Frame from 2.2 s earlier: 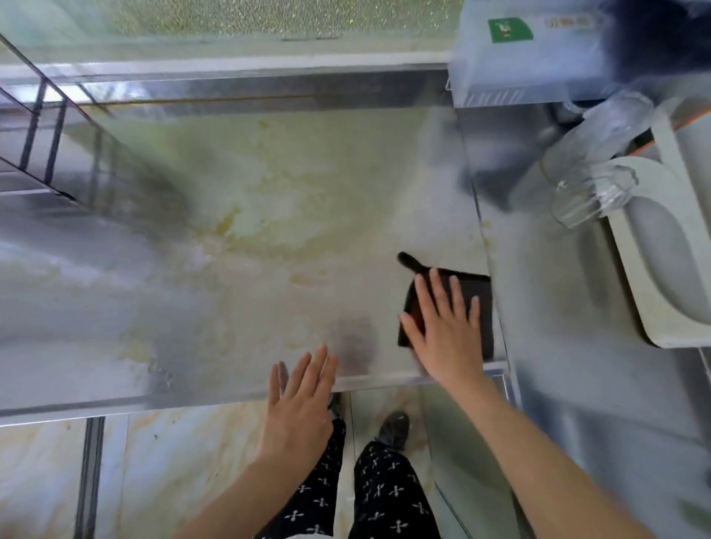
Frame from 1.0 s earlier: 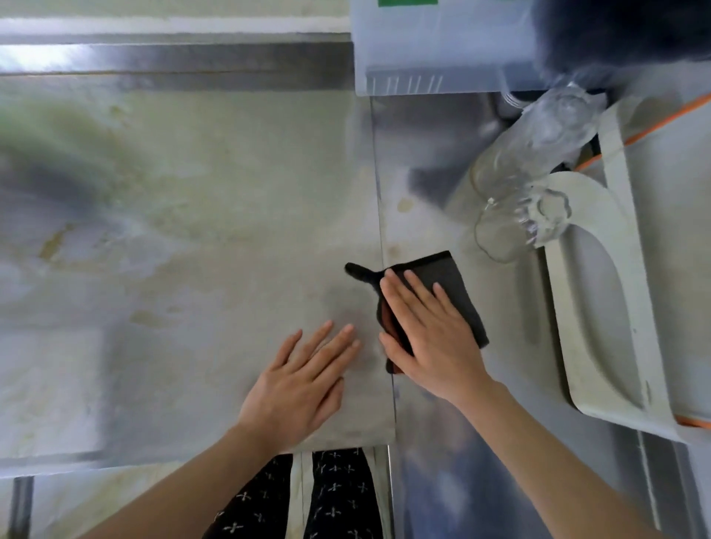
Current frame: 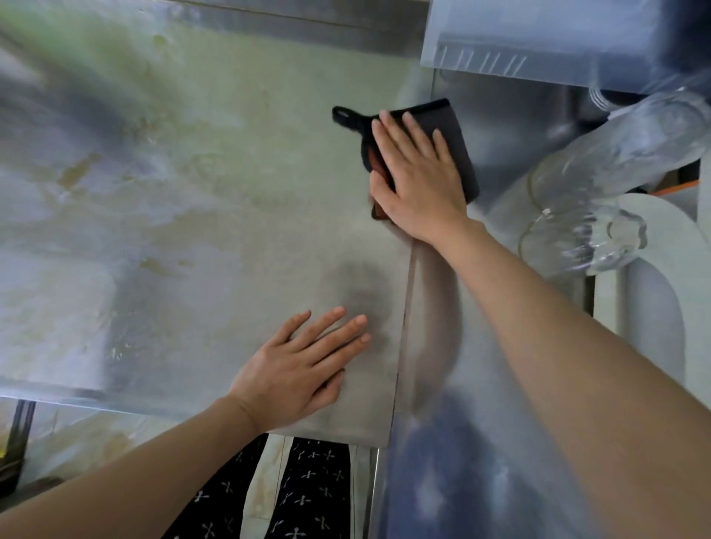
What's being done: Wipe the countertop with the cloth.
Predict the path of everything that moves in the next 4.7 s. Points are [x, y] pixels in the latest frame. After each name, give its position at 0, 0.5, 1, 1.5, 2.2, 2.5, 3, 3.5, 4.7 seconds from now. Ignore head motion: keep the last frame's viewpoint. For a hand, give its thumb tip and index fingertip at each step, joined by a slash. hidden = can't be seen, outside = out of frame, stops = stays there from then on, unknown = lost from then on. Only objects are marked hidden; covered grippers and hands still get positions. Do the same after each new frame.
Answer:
dark cleaning cloth with loop: [418, 156] [431, 231] [363, 302] [284, 345] [229, 302] [187, 303] [283, 228] [302, 170] [245, 172]
left hand: [341, 362]/[362, 326] [319, 376]/[337, 345] [201, 409]/[106, 359] [136, 381]/[16, 339] [76, 384]/outside [75, 384]/outside [75, 346]/outside [140, 289]/[30, 238] [186, 225]/[116, 169]
right hand: [375, 174]/[378, 124] [381, 249]/[379, 203] [318, 332]/[304, 286] [234, 369]/[232, 320] [183, 311]/[197, 266] [141, 304]/[158, 258] [236, 221]/[260, 182] [257, 179]/[268, 140] [204, 202]/[192, 161]

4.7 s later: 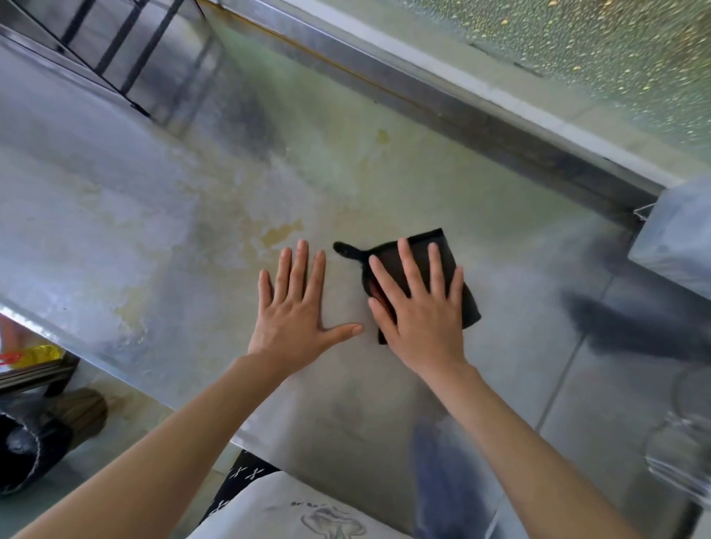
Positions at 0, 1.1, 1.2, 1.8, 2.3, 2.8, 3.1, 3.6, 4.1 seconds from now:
dark cleaning cloth with loop: [420, 284] [481, 195] [479, 186] [364, 188] [350, 216] [367, 186] [395, 125] [449, 150] [300, 82]
left hand: [362, 323]/[314, 248] [361, 322]/[314, 252] [362, 322]/[315, 253] [356, 368]/[357, 321] [329, 335]/[326, 299] [413, 215]/[396, 173] [439, 135]/[395, 100] [461, 194]/[476, 156] [328, 107]/[305, 64]
right hand: [374, 296]/[375, 255] [438, 197]/[454, 159] [442, 175]/[465, 143] [336, 214]/[332, 176] [326, 232]/[327, 197] [454, 208]/[465, 182] [455, 208]/[466, 182] [490, 212]/[504, 183] [472, 209]/[488, 192]

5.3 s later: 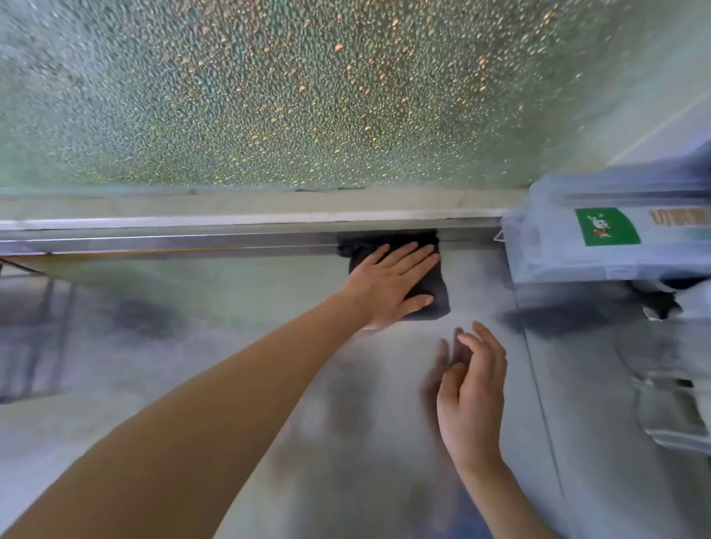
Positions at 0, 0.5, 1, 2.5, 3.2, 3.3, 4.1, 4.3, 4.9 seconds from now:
dark cleaning cloth with loop: [399, 278] [345, 284] [238, 281] [159, 341] stops
left hand: [429, 296]/[435, 251] [134, 390]/[131, 361] outside outside outside outside unknown
right hand: [459, 354]/[457, 335] [303, 287]/[320, 256] [184, 307]/[202, 267] outside outside outside unknown

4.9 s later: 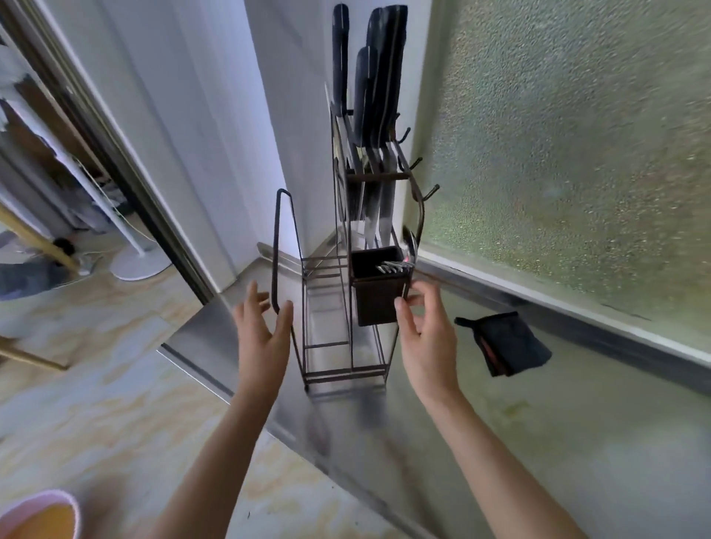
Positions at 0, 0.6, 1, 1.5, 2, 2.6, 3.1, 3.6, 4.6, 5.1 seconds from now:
dark cleaning cloth with loop: [508, 343] [508, 338] [442, 305] [389, 269] [504, 321] [411, 276] [402, 276] [505, 323] [485, 334] [387, 273]
metal wire knife rack with utensils: [353, 239] [331, 264] stops
left hand: [288, 304]/[269, 284] [453, 355]/[439, 345] [425, 347]/[411, 329] [423, 347]/[410, 334] [423, 351]/[410, 333] [424, 348]/[410, 334] [424, 346]/[411, 332] [427, 347]/[411, 326] [434, 368]/[417, 356] [431, 366]/[419, 351]
right hand: [398, 300]/[405, 287] [494, 347]/[506, 319] [433, 321]/[422, 309] [381, 280]/[374, 264] [485, 326]/[484, 313] [398, 286]/[390, 271] [388, 282]/[388, 266] [487, 326]/[492, 311] [464, 343]/[459, 327] [370, 283]/[365, 270]

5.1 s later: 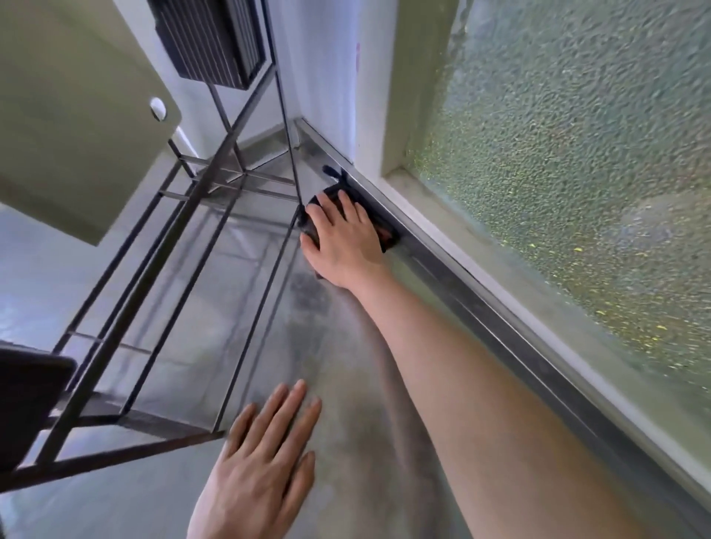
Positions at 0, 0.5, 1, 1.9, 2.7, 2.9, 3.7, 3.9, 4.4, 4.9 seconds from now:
dark cleaning cloth with loop: [347, 226] [481, 405] outside outside outside outside outside outside outside outside
metal wire knife rack with utensils: [133, 211] [133, 211] [133, 211] [168, 125] [251, 121] [294, 114] [314, 21] [308, 18] [298, 4] [297, 94]
left hand: [311, 445]/[316, 397] [309, 452]/[312, 397] outside outside outside [50, 514]/[87, 481] [252, 313]/[265, 314] [273, 275]/[287, 288] [287, 279]/[289, 268] outside/[283, 433]
right hand: [304, 236]/[310, 210] [433, 405]/[450, 364] outside/[518, 516] outside/[27, 449] [335, 397]/[309, 392] [431, 354]/[397, 361] [500, 142]/[474, 167] [490, 133]/[474, 141] [492, 133]/[499, 115] outside

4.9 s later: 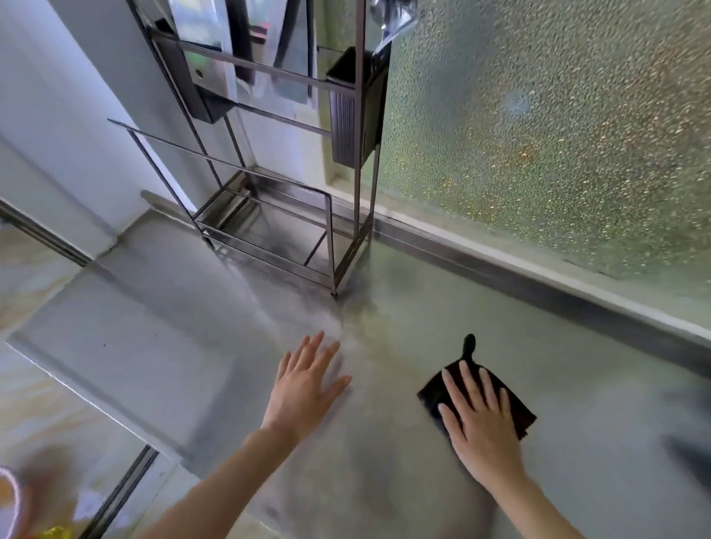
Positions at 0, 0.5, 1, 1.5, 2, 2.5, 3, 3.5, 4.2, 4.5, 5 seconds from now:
dark cleaning cloth with loop: [475, 407] [363, 334] [351, 340] [413, 391] [445, 448] [424, 506] outside outside [405, 516] [274, 466] [224, 405]
left hand: [350, 377]/[337, 337] [279, 355]/[278, 325] [233, 373]/[237, 340] [236, 390]/[247, 354] [286, 415]/[299, 375] [326, 463]/[337, 418] [360, 504]/[359, 450] [356, 501]/[360, 452] outside/[435, 492] [323, 468]/[307, 427] [264, 407]/[258, 371]
right hand: [445, 401]/[447, 377] [318, 331]/[342, 310] [309, 325]/[336, 306] [369, 374]/[397, 357] [406, 434]/[431, 410] [387, 501]/[411, 470] outside/[447, 536] outside [504, 533]/[509, 489] [439, 493]/[446, 453] [359, 438]/[375, 408]

